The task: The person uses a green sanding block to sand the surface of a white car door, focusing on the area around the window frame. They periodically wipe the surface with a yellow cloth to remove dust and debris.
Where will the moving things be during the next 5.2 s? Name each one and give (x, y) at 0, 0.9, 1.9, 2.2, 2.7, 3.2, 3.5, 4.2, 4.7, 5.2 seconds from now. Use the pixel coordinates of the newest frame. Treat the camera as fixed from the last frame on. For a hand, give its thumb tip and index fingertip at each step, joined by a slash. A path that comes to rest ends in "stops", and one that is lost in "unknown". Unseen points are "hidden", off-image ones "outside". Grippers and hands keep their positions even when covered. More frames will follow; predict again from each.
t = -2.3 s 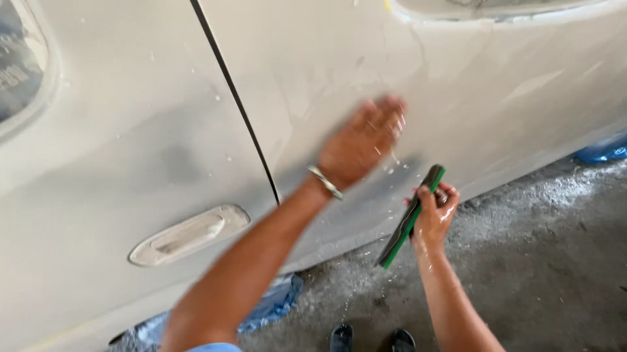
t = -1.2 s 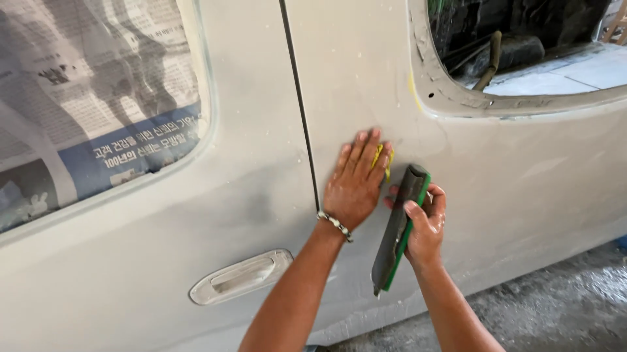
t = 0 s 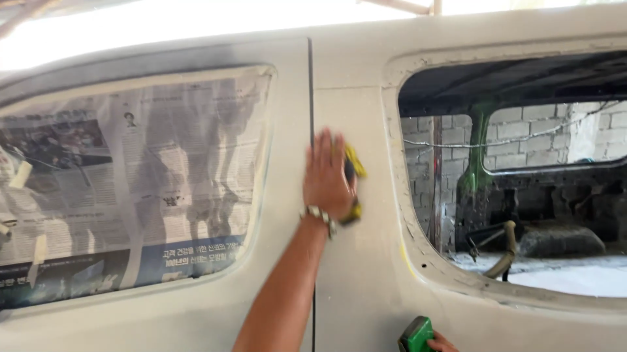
green sanding block with sandpaper: (418, 337) (391, 280) (346, 154) (346, 159) (347, 153) (343, 174) (350, 186) (360, 102) (364, 156) (356, 102)
yellow and gray cloth: (352, 181) (354, 170) (314, 232) (319, 223) (320, 226) (321, 225) (321, 227) (324, 225) (328, 212) (331, 216)
left hand: (353, 179)/(340, 136) (356, 168)/(358, 136) (319, 239)/(318, 214) (322, 237)/(331, 217) (323, 238)/(329, 221) (323, 238)/(321, 218) (325, 238)/(322, 218) (333, 240)/(325, 211) (339, 223)/(330, 204) (344, 243)/(333, 205)
right hand: (436, 351)/(429, 334) (362, 276)/(376, 242) (326, 138)/(342, 106) (324, 133)/(340, 106) (315, 136)/(331, 106) (303, 154)/(322, 128) (310, 175)/(317, 144) (314, 113)/(314, 82) (314, 155)/(308, 126) (307, 111)/(307, 81)

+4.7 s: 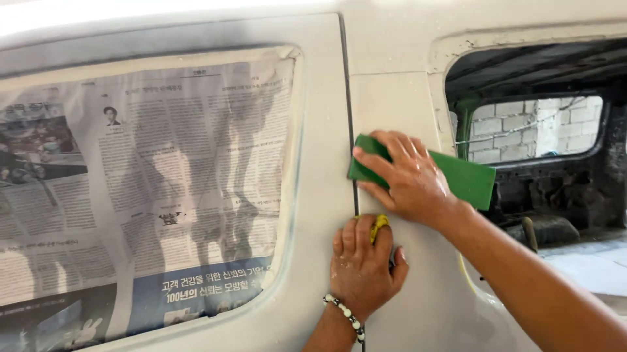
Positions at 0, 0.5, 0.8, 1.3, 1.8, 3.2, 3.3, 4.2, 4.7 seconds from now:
green sanding block with sandpaper: (423, 173) (413, 113) (411, 140) (407, 166) (415, 243) (432, 226) (425, 177) (450, 151) (445, 132)
yellow and gray cloth: (382, 238) (386, 242) (382, 256) (380, 271) (369, 327) (371, 197) (372, 181) (390, 139) (393, 142)
left hand: (396, 249)/(385, 228) (403, 273)/(390, 230) (392, 274)/(389, 238) (396, 284)/(388, 251) (379, 343)/(378, 320) (372, 189)/(366, 169) (376, 180)/(371, 156) (395, 146)/(392, 114) (396, 144)/(394, 111)
right hand: (361, 173)/(354, 139) (351, 122)/(354, 88) (352, 126)/(362, 93) (363, 147)/(375, 115) (372, 228)/(386, 193) (379, 185)/(394, 153) (377, 155)/(390, 123) (404, 116)/(426, 84) (404, 87)/(428, 58)

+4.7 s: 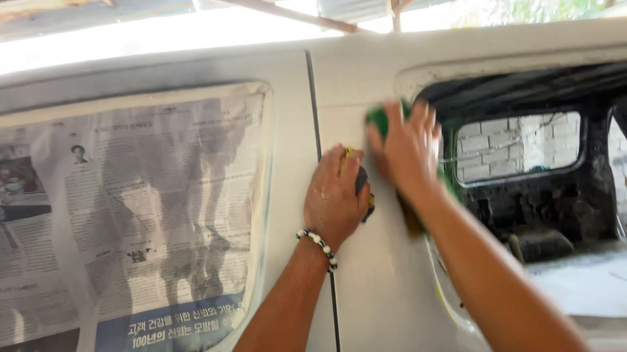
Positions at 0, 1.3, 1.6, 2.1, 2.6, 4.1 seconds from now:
green sanding block with sandpaper: (411, 166) (454, 301) (458, 322) (465, 332) outside outside
yellow and gray cloth: (359, 180) (396, 219) (403, 230) (398, 272) (390, 307) (405, 163)
left hand: (363, 181)/(357, 150) (399, 220)/(405, 182) (401, 238)/(409, 199) (402, 287)/(401, 244) (398, 323)/(393, 276) (414, 129)/(409, 115)
right hand: (368, 125)/(387, 97) (413, 275)/(435, 245) (416, 303)/(437, 272) (426, 309)/(447, 278) outside/(451, 333) outside/(400, 325)

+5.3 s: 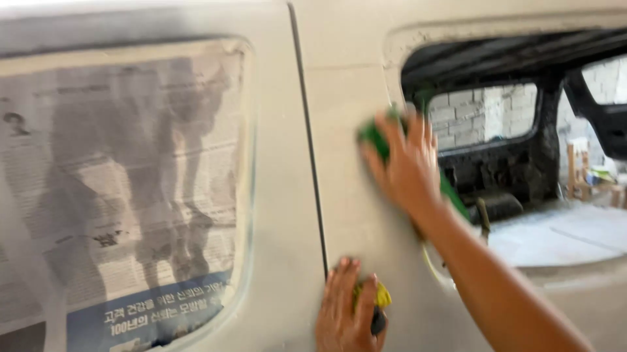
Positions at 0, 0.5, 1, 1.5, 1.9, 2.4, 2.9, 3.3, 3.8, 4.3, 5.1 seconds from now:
green sanding block with sandpaper: (413, 174) (415, 166) (401, 233) (394, 204) (383, 171) (370, 103) (357, 116) (351, 103) (346, 122) (366, 101) (382, 99)
yellow and gray cloth: (374, 307) (373, 293) (360, 313) (378, 302) (371, 264) (366, 230) (369, 235) (363, 243) (358, 242) (362, 237) (362, 237)
left hand: (378, 306)/(373, 276) (373, 292)/(363, 266) (369, 309)/(354, 291) (377, 300)/(365, 278) (370, 258)/(359, 240) (373, 237)/(359, 215) (373, 236)/(360, 216) (367, 241)/(357, 224) (363, 238)/(349, 218) (367, 237)/(352, 214) (368, 236)/(352, 211)
right hand: (361, 159)/(374, 122) (370, 164)/(385, 128) (355, 219)/(365, 185) (337, 181)/(342, 142) (324, 149)/(330, 111) (319, 100)/(327, 61) (307, 75)/(319, 38) (314, 71)/(328, 40) (304, 73)/(316, 40) (329, 62)/(346, 30) (336, 58)/(355, 26)

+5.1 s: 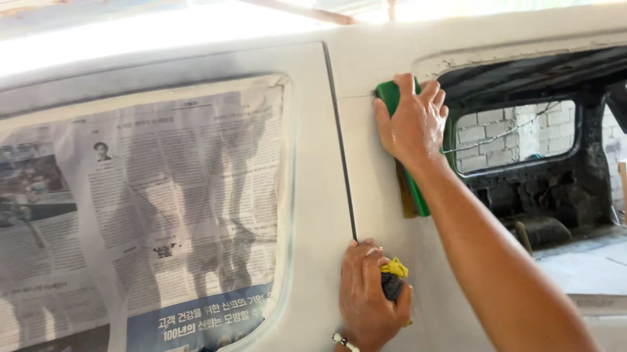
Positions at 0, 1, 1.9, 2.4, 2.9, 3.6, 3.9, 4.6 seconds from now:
green sanding block with sandpaper: (411, 147) (389, 141) (422, 161) (435, 220) (430, 234) (397, 232) (408, 230) (412, 252)
yellow and gray cloth: (392, 280) (360, 175) (364, 179) (365, 243) outside outside outside outside
left hand: (397, 280)/(382, 253) (360, 165)/(352, 149) (368, 148)/(346, 106) (385, 189)/(371, 146) outside/(394, 307) outside outside outside
right hand: (369, 111)/(386, 85) (344, 117)/(354, 84) (382, 128)/(400, 98) (394, 185)/(404, 153) (383, 210)/(394, 177) (347, 207)/(352, 174) (358, 221)/(365, 185) (365, 246)/(372, 213)

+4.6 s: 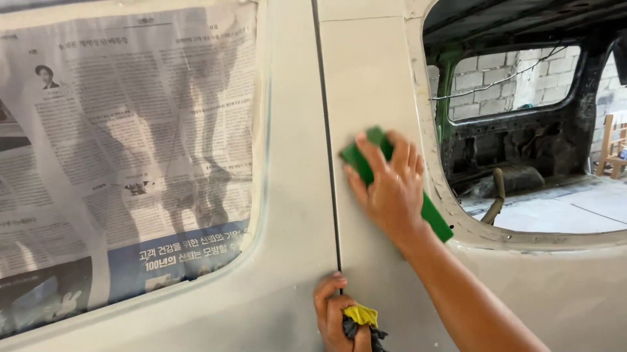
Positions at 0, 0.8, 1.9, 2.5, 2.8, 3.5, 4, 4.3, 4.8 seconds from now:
green sanding block with sandpaper: (396, 189) (404, 223) (438, 344) (467, 317) (457, 310) (459, 313) (454, 309) (453, 308) (421, 299)
yellow and gray cloth: (361, 326) (362, 325) (384, 319) (440, 288) (439, 277) (442, 279) (437, 274) (437, 275) (397, 271)
left hand: (358, 322)/(352, 307) (356, 316)/(351, 298) (387, 314)/(384, 290) (423, 241)/(402, 194) (417, 71)/(386, 20) (407, 184)/(386, 138) (403, 226)/(362, 186) (396, 99)/(341, 56) (409, 295)/(392, 255)
right hand: (349, 183)/(357, 149) (356, 220)/(364, 188) (433, 330)/(438, 304) (449, 320)/(479, 293) (433, 309)/(467, 285) (434, 305)/(470, 284) (429, 304)/(466, 281) (429, 302)/(466, 283) (418, 283)/(433, 246)

